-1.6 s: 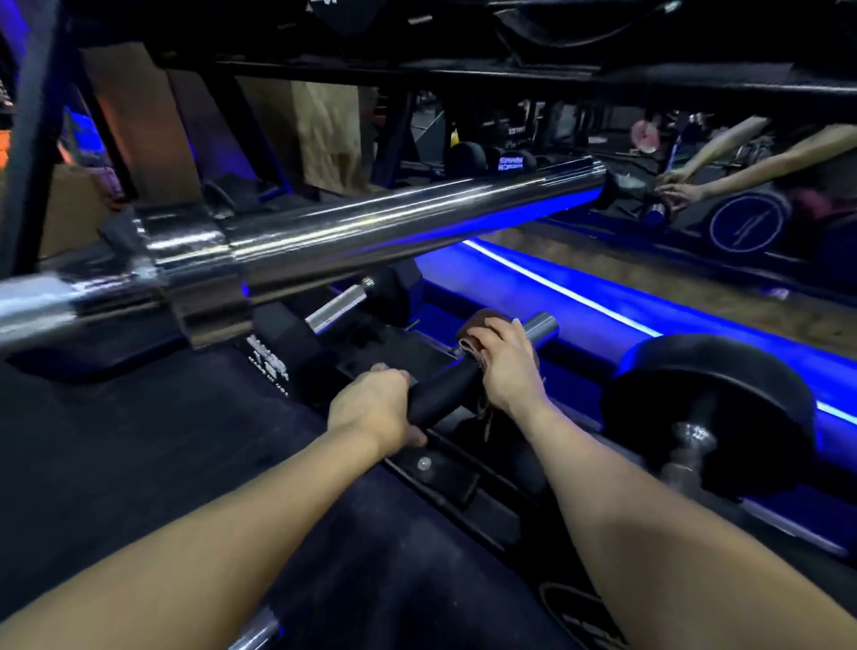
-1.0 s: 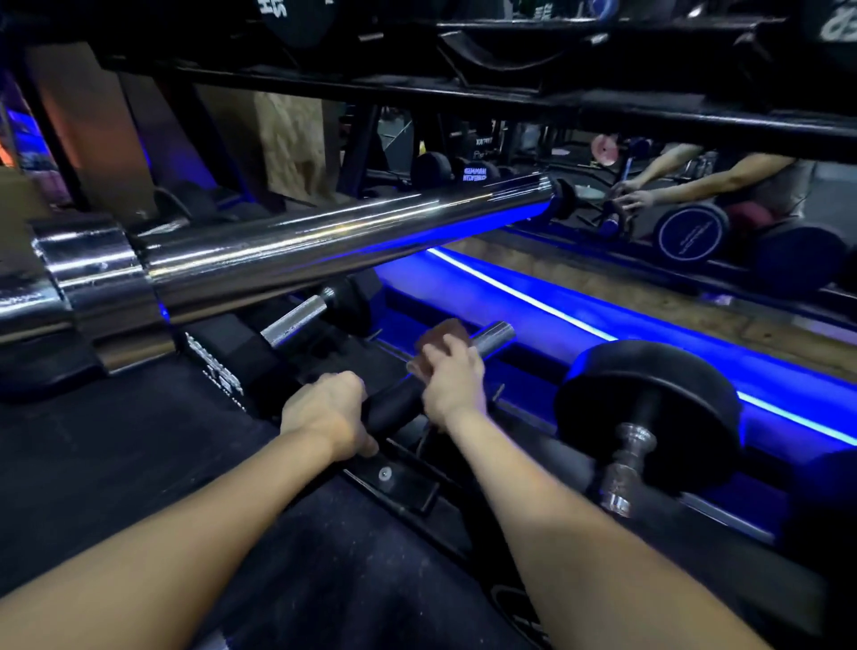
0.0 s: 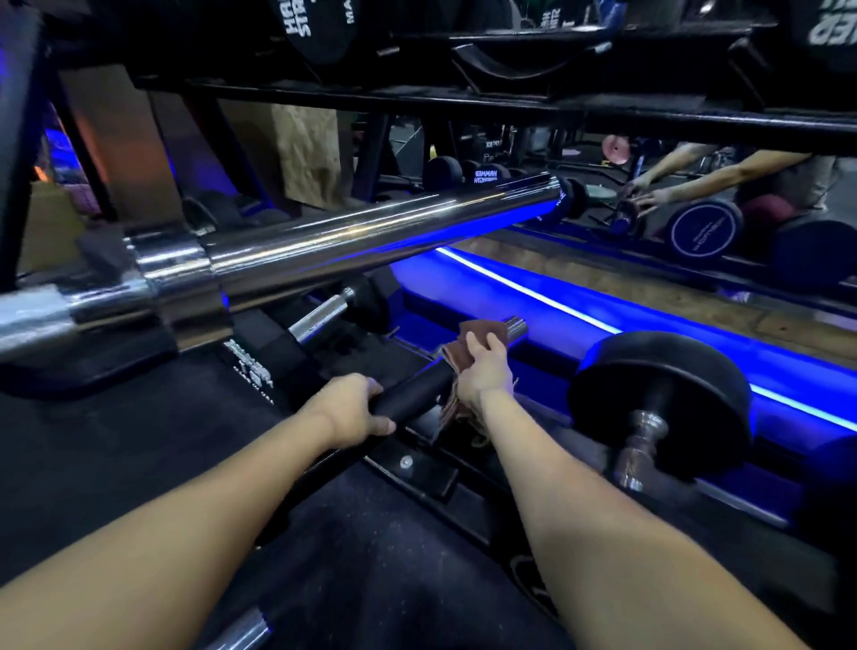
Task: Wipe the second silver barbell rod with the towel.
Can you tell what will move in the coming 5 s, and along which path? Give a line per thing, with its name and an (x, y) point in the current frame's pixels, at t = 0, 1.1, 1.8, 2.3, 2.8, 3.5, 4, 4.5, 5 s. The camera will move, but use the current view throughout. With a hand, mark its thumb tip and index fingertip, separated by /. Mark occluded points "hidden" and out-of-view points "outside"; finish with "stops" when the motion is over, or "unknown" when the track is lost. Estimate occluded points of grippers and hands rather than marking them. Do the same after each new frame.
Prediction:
brown towel: (470, 351) (326, 445) (394, 402) (364, 418) (474, 348) (459, 368) (362, 440) (294, 467) (387, 417)
left hand: (392, 428)/(378, 397) (274, 514)/(257, 456) (272, 523)/(264, 469) (287, 493)/(256, 470) (421, 421)/(408, 376) (399, 407)/(391, 376) (300, 480)/(280, 434) (265, 503)/(258, 461) (338, 427)/(326, 393)
right hand: (464, 364)/(468, 330) (357, 460)/(325, 415) (409, 386)/(404, 373) (362, 412)/(353, 380) (476, 326)/(481, 323) (467, 359)/(471, 341) (371, 446)/(363, 410) (289, 453)/(287, 414) (392, 350)/(397, 345)

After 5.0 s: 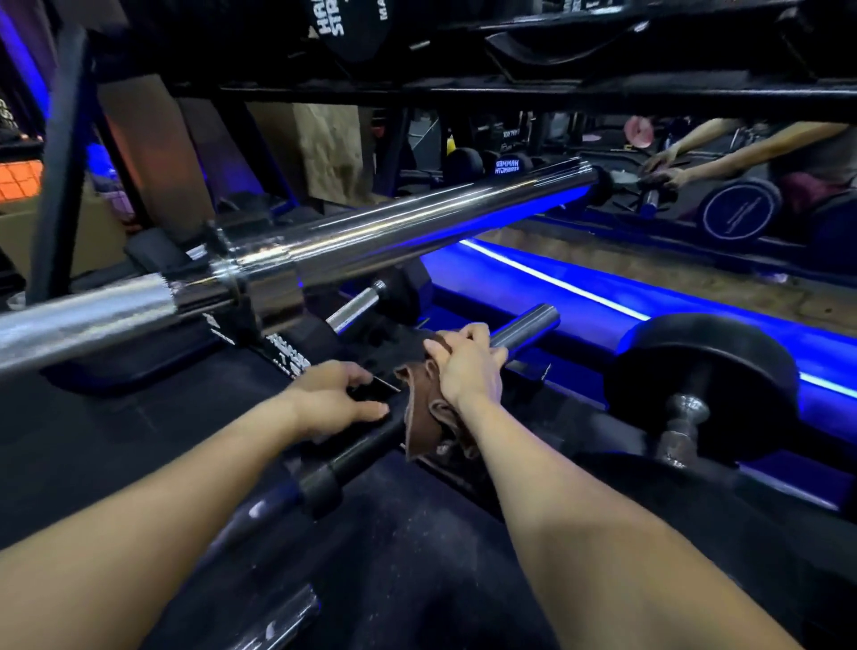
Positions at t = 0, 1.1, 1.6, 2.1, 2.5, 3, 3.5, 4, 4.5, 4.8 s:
brown towel: (427, 402) (483, 353) (366, 431) (375, 425) (482, 353) (532, 326) (448, 367) (344, 426) (404, 397) (471, 358)
left hand: (384, 411)/(369, 380) (428, 380)/(422, 369) (330, 487)/(299, 436) (321, 488)/(292, 488) (431, 403)/(414, 359) (455, 404)/(440, 366) (400, 411)/(385, 381) (333, 493)/(304, 440) (358, 432)/(347, 403) (444, 408)/(429, 367)
right hand: (430, 337)/(434, 334) (489, 330)/(487, 302) (374, 407)/(364, 387) (380, 399)/(375, 376) (486, 327)/(479, 317) (542, 306)/(538, 290) (452, 362)/(441, 340) (339, 443)/(325, 409) (403, 395)/(405, 367) (474, 339)/(473, 321)

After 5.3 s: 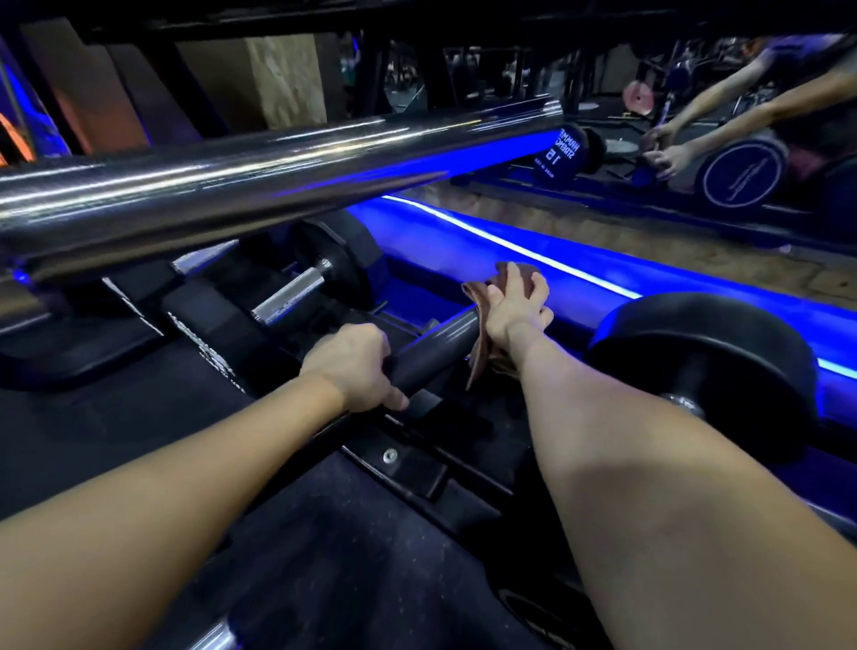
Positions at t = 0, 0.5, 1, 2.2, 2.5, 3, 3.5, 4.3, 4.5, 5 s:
brown towel: (490, 311) (456, 322) (294, 422) (434, 339) (477, 311) (468, 313) (304, 418) (323, 405) (388, 364) (485, 313)
left hand: (409, 400)/(387, 367) (371, 375)/(361, 370) (235, 491)/(215, 442) (379, 387)/(365, 357) (413, 389)/(395, 347) (384, 365)/(377, 381) (238, 460)/(220, 430) (221, 460)/(196, 491) (332, 422)/(316, 379) (390, 391)/(373, 362)
right hand: (498, 284)/(510, 261) (448, 322)/(473, 292) (295, 430)/(312, 380) (440, 339)/(435, 305) (485, 309)/(484, 278) (468, 315)/(492, 283) (295, 434)/(316, 372) (333, 399)/(316, 365) (396, 356)/(383, 327) (494, 290)/(508, 262)

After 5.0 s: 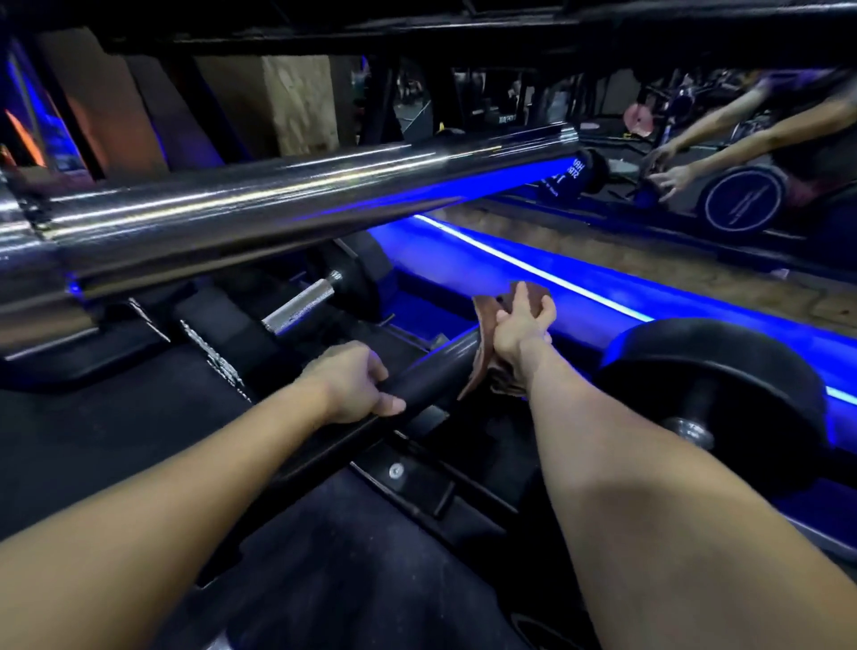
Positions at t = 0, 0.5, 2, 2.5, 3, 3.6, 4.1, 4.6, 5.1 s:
brown towel: (494, 330) (432, 383) (367, 394) (269, 527) (266, 550) (273, 590) (244, 520) (324, 468) (203, 557)
left hand: (400, 406)/(383, 376) (327, 400)/(324, 391) (222, 465)/(209, 491) (201, 454)/(161, 519) (204, 530)/(194, 456) (195, 526)/(189, 460) (201, 524)/(195, 460) (201, 517)/(194, 458) (193, 535)/(198, 484)
right hand: (504, 308)/(518, 280) (455, 361)/(498, 365) (353, 391)/(358, 357) (285, 556)/(247, 493) (268, 482)/(304, 490) (258, 509)/(230, 532) (260, 493)/(244, 442) (338, 438)/(322, 400) (219, 534)/(194, 464)

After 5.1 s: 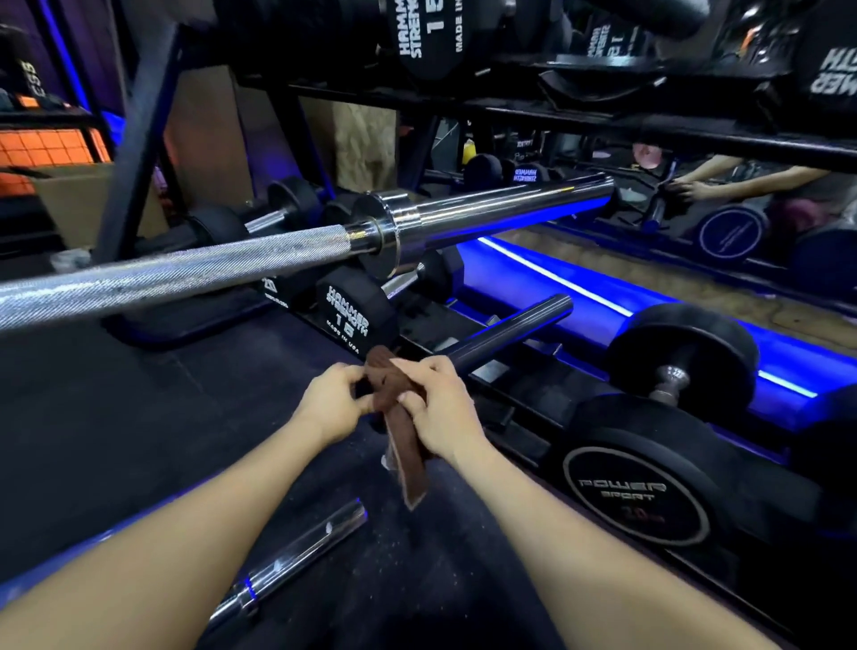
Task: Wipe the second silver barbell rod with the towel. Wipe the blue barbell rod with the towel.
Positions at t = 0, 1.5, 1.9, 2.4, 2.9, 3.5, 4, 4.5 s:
brown towel: (398, 409) (410, 445) (403, 449) (411, 436) (410, 449) (377, 421) (301, 441) (310, 416)
left hand: (387, 400)/(379, 378) (370, 372)/(351, 383) (377, 382)/(358, 383) (383, 386)/(375, 371) (379, 374)/(370, 368) (303, 390)/(305, 388) (264, 476)/(252, 447) (266, 473)/(246, 446)
right hand: (408, 397)/(390, 360) (419, 436)/(423, 402) (407, 447)/(418, 411) (408, 422)/(425, 409) (421, 444)/(425, 428) (368, 392)/(381, 362) (294, 439)/(309, 409) (315, 453)/(302, 419)

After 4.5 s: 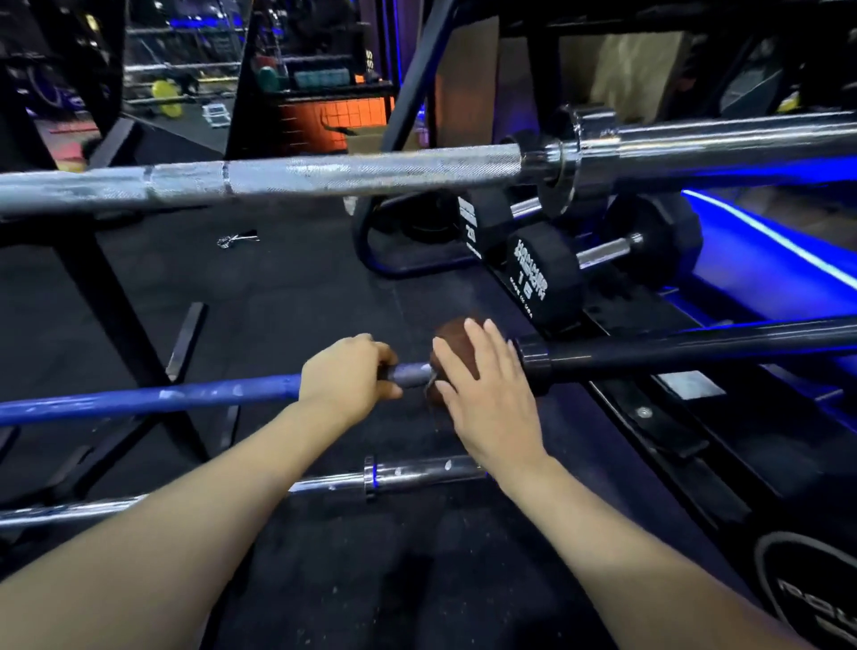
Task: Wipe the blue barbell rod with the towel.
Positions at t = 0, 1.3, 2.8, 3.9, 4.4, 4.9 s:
brown towel: (453, 351) (452, 377) (420, 390) (384, 392) (383, 397) (349, 393)
left hand: (401, 384)/(395, 357) (398, 371)/(397, 351) (376, 380)/(373, 345) (364, 382)/(365, 354) (360, 382)/(365, 354) (329, 391)/(327, 360)
right hand: (446, 386)/(445, 351) (450, 317)/(459, 317) (418, 344)/(432, 347) (384, 361)/(387, 350) (382, 367)/(386, 348) (342, 394)/(353, 342)

